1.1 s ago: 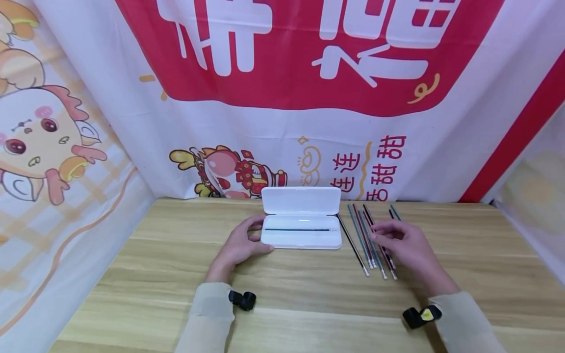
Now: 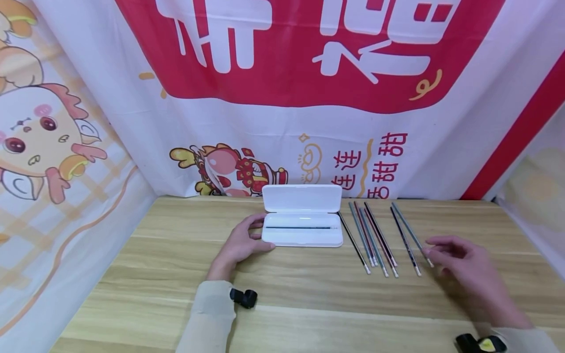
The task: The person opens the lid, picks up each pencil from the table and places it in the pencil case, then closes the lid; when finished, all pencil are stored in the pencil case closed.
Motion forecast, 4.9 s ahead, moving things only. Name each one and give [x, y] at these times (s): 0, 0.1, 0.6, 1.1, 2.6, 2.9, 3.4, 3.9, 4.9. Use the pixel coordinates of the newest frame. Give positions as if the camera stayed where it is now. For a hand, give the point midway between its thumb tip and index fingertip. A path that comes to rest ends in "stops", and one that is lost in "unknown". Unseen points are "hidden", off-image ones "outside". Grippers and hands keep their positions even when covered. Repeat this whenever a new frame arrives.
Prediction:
teal striped pencil: [412, 234] [412, 234] [413, 235] [411, 233] [409, 234] [409, 234] [410, 234] [412, 233] [409, 219]
right hand: [419, 245] [424, 244] [425, 249] [421, 252] [421, 257] [422, 256] [422, 257] [423, 257] [421, 246]

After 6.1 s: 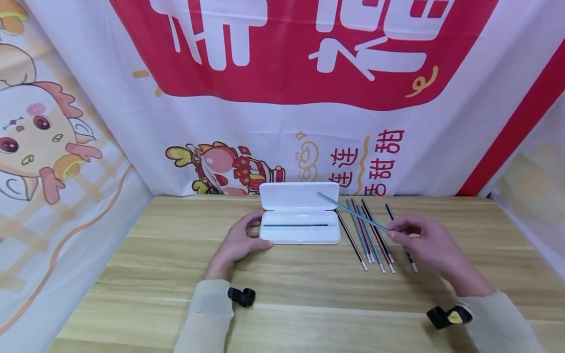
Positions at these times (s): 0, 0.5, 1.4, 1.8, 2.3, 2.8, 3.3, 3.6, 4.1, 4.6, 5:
teal striped pencil: [355, 213] [328, 213] [307, 218] [306, 221] [301, 222] stops
right hand: [382, 230] [358, 221] [332, 216] [332, 218] [325, 219] [323, 219] [323, 221] [323, 220] [335, 210] [358, 220] [378, 231]

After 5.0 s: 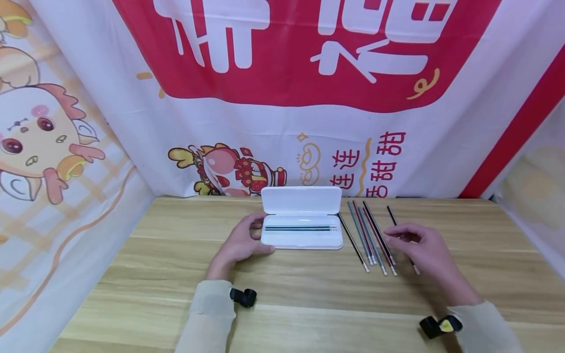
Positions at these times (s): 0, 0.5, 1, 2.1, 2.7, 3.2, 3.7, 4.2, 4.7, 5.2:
dark pencil with white lettering: [398, 230] [398, 230] [398, 230] [404, 239] [400, 239] [401, 241] [402, 240] [403, 238] [404, 232] [408, 225]
right hand: [380, 233] [405, 240] [410, 252] [408, 259] [408, 261] [408, 262] [409, 263] [410, 260] [412, 256] [417, 252]

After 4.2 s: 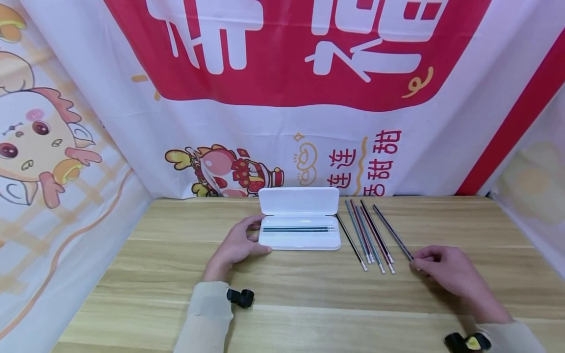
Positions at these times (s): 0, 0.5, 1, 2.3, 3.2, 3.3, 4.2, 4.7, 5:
dark pencil with white lettering: [395, 234] [395, 229] [397, 221] [340, 213] [303, 219] [301, 220] stops
right hand: [408, 258] [410, 254] [414, 250] [369, 230] [329, 219] [327, 219] [322, 220] stops

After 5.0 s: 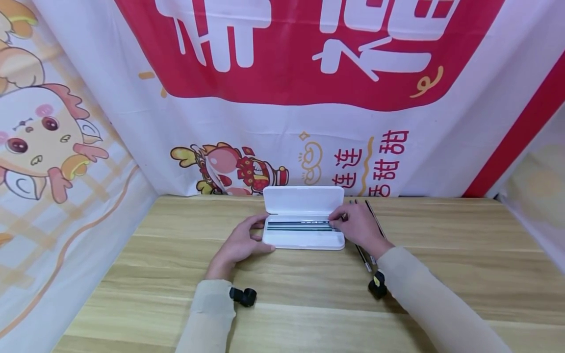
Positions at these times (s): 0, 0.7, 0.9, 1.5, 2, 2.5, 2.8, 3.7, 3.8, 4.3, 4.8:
black striped pencil: [379, 222] [379, 222] [379, 222] [379, 222] [379, 222] [379, 222] [379, 222] [388, 229] stops
right hand: [326, 221] [327, 220] [330, 215] [350, 223] [372, 239] [384, 249] [387, 251] [389, 256] stops

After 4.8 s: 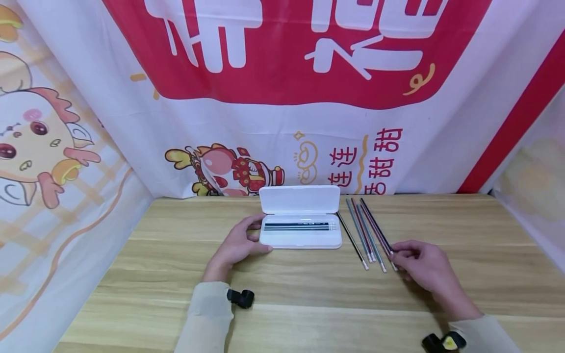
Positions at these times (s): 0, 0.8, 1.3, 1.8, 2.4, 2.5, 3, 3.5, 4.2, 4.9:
black striped pencil: [378, 227] [376, 222] [377, 219] [373, 213] [361, 213] [356, 211] [328, 217] [312, 211] [302, 216] [297, 217]
right hand: [388, 251] [390, 246] [391, 243] [388, 239] [381, 237] [380, 235] [362, 226] [346, 212] [333, 214] [327, 215]

